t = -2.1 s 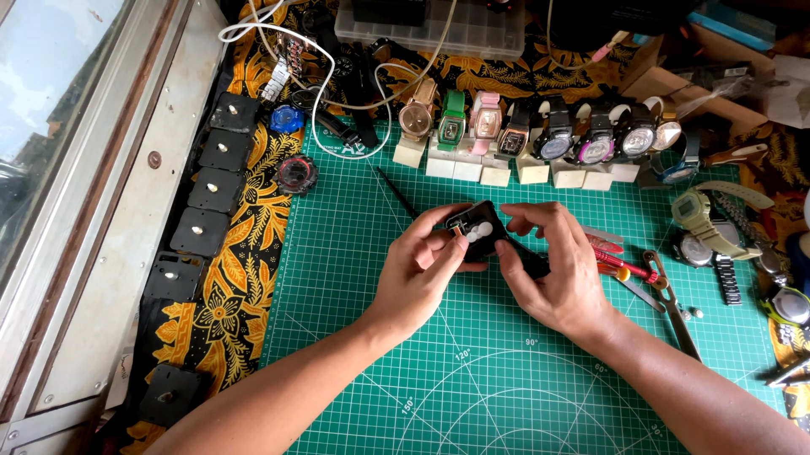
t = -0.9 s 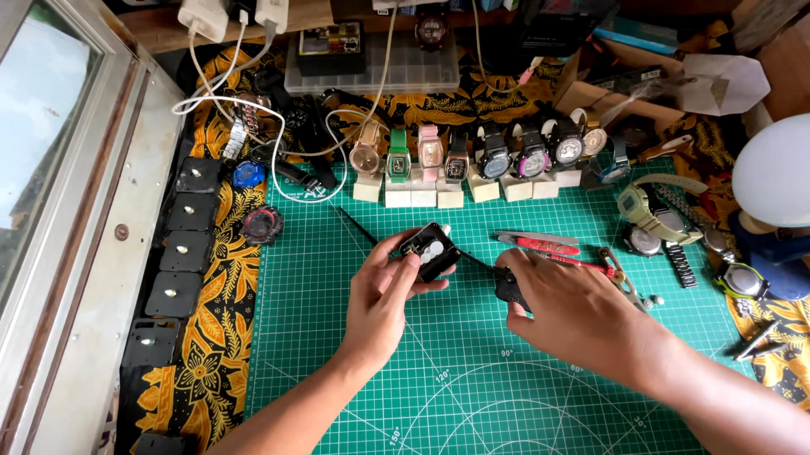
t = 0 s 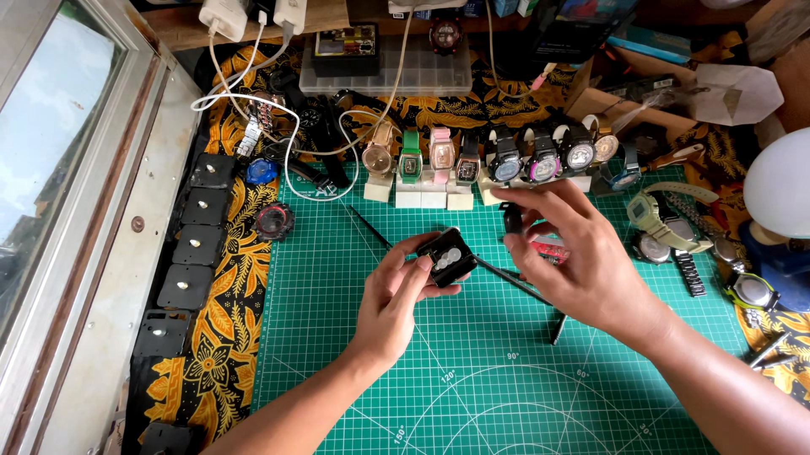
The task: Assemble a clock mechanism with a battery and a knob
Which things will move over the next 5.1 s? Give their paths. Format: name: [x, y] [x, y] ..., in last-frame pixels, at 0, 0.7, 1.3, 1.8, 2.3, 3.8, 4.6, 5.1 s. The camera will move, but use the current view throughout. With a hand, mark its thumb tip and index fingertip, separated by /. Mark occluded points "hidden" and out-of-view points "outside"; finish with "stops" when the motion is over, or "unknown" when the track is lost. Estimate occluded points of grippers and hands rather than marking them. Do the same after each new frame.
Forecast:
black plastic mechanism cover: [511, 220] [474, 255] [461, 245] [446, 261] [437, 268] [442, 259] stops
right hand: [510, 239]/[495, 193] [495, 252]/[491, 240] [495, 249]/[490, 230] [483, 259]/[473, 241] [475, 261]/[464, 237] [451, 288]/[471, 228] stops

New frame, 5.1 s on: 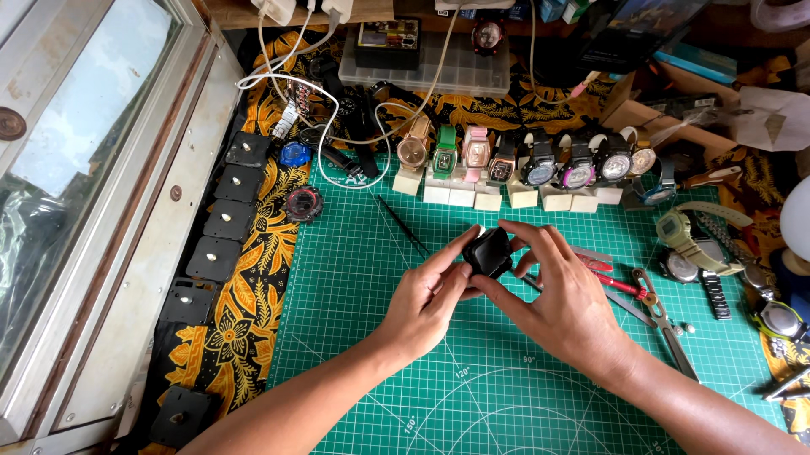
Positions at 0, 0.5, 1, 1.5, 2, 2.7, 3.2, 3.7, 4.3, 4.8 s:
left hand: [464, 269]/[482, 228] [465, 266]/[480, 225] [466, 266]/[479, 224] [467, 263]/[479, 225] [470, 265]/[482, 228] [472, 268]/[483, 230] [480, 278]/[481, 244] [482, 279]/[486, 238] [484, 281]/[489, 250] [481, 279]/[485, 246]
right hand: [481, 283]/[503, 224] [486, 281]/[506, 223] [486, 282]/[507, 221] [486, 280]/[509, 218] [486, 281]/[508, 217] [488, 285]/[508, 221] [481, 290]/[499, 232] [479, 291]/[503, 240] stops

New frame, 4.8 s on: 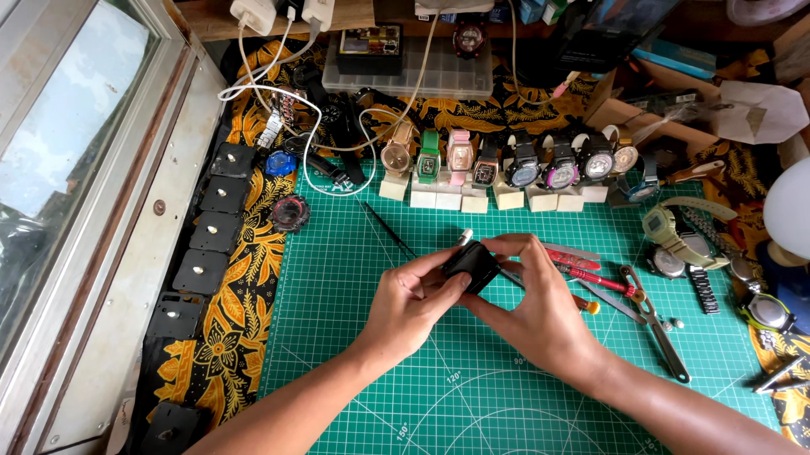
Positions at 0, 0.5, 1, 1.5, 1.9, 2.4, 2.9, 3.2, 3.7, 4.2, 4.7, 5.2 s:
black clock mechanism with white gears: [471, 269] [472, 272] [476, 275] [471, 271] [467, 266] [463, 263] [466, 263] [465, 261] [465, 296] [473, 315] [471, 313] [453, 293]
black plastic mechanism cover: [472, 267] [472, 270] [476, 274] [471, 270] [467, 263] [463, 260] [466, 260] [467, 259] [467, 295] [475, 313] [474, 312] [488, 276]
left hand: [466, 282]/[470, 249] [475, 283]/[478, 252] [475, 286]/[479, 256] [469, 277]/[473, 250] [463, 271]/[469, 245] [460, 270]/[461, 242] [463, 273]/[464, 245] [461, 271]/[462, 254] [447, 270]/[495, 285] [460, 283]/[493, 313] [456, 282]/[492, 310] [430, 267]/[487, 279]
right hand: [463, 298]/[486, 247] [488, 261]/[485, 250] [484, 265]/[480, 249] [480, 264]/[474, 253] [485, 264]/[470, 244] [486, 261]/[475, 239] [488, 263]/[480, 234] [465, 297]/[478, 232] [465, 327]/[465, 264] [459, 343]/[472, 290] [458, 345]/[467, 288] [486, 312]/[484, 237]

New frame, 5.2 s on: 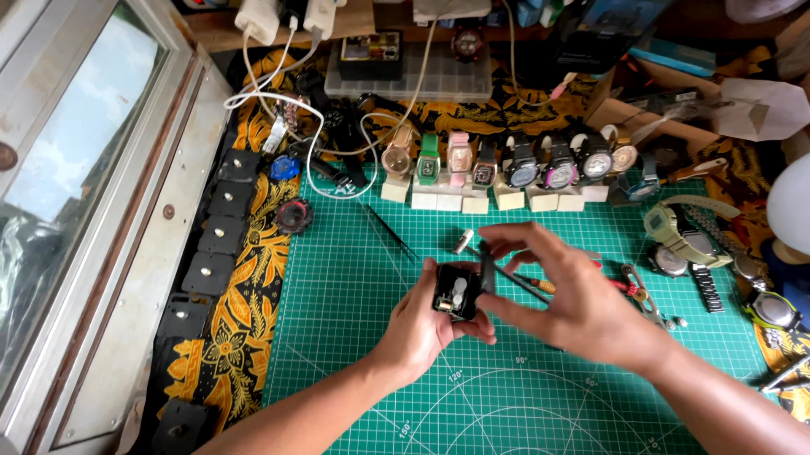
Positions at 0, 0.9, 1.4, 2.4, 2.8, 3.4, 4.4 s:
black plastic mechanism cover: [487, 273] [479, 264] [473, 277] [490, 268] [485, 275] [464, 287] [460, 292]
left hand: [431, 265]/[488, 277] [427, 260]/[485, 269] [426, 261]/[483, 266] [458, 284]/[480, 269] [461, 292]/[479, 272] [463, 314]/[466, 258] [462, 322]/[460, 252]
right hand: [485, 309]/[482, 235] [494, 296]/[471, 242] [483, 314]/[465, 252] [503, 307]/[484, 241] [497, 319]/[478, 245] [474, 322]/[459, 257] [478, 320]/[461, 265]

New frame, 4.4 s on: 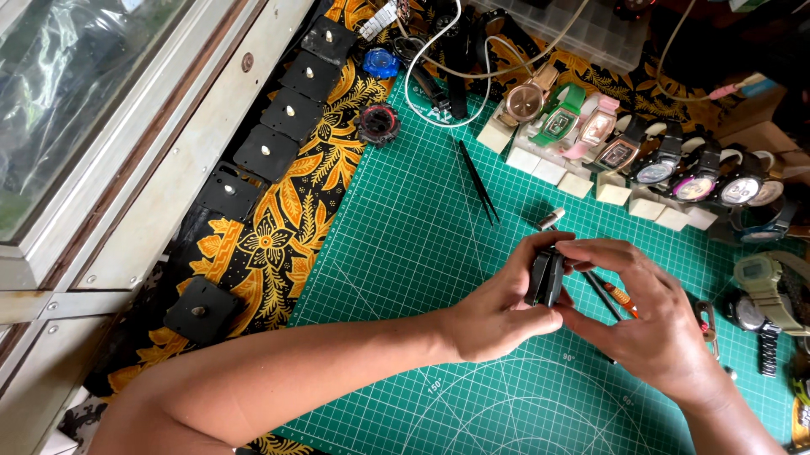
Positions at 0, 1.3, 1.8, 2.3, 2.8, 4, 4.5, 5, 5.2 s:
black clock mechanism with white gears: [540, 278] [542, 286] [541, 286] [535, 284] [540, 282] [586, 285] [591, 267] stops
black plastic mechanism cover: [553, 278] [554, 289] [551, 289] [544, 286] [548, 282] [589, 280] [589, 264] stops
left hand: [560, 313]/[573, 236] [550, 267]/[576, 242] [545, 266]/[573, 242] [540, 262]/[569, 238] [574, 298]/[575, 239] [587, 301]/[602, 277] [586, 293]/[597, 257] stops
right hand: [560, 313]/[571, 252] [546, 322]/[567, 260] [544, 324]/[569, 261] [539, 320]/[562, 258] [542, 317]/[561, 263] [612, 301]/[608, 276] [627, 269]/[607, 250] [603, 264]/[598, 253] [614, 263]/[611, 262]

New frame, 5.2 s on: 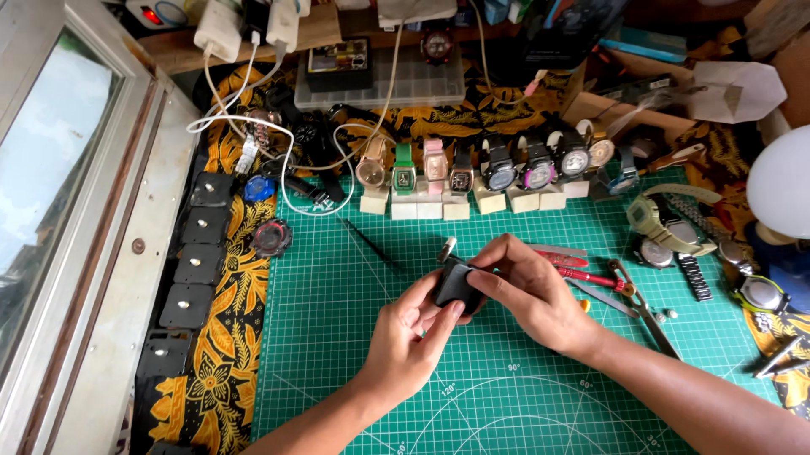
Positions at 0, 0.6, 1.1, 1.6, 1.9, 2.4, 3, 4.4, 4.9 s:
black clock mechanism with white gears: [459, 287] [459, 286] [462, 286] [461, 286] [461, 286] [459, 285] [459, 285] [706, 212] hidden
black plastic mechanism cover: [458, 286] [458, 284] [461, 284] [460, 285] [459, 284] [458, 284] [457, 283] [706, 209] hidden
left hand: [462, 312]/[465, 273] [459, 306]/[464, 266] [461, 310]/[468, 273] [464, 311]/[469, 273] [462, 310]/[467, 272] [460, 308]/[468, 272] [458, 306]/[466, 271] [456, 316]/[466, 297] [434, 317]/[439, 310]
right hand: [477, 275]/[476, 274] [480, 275]/[478, 272] [481, 277]/[479, 274] [477, 277]/[471, 271] [481, 277]/[471, 271] [480, 276]/[466, 267] [482, 276]/[460, 263] [710, 201]/[707, 182] unknown

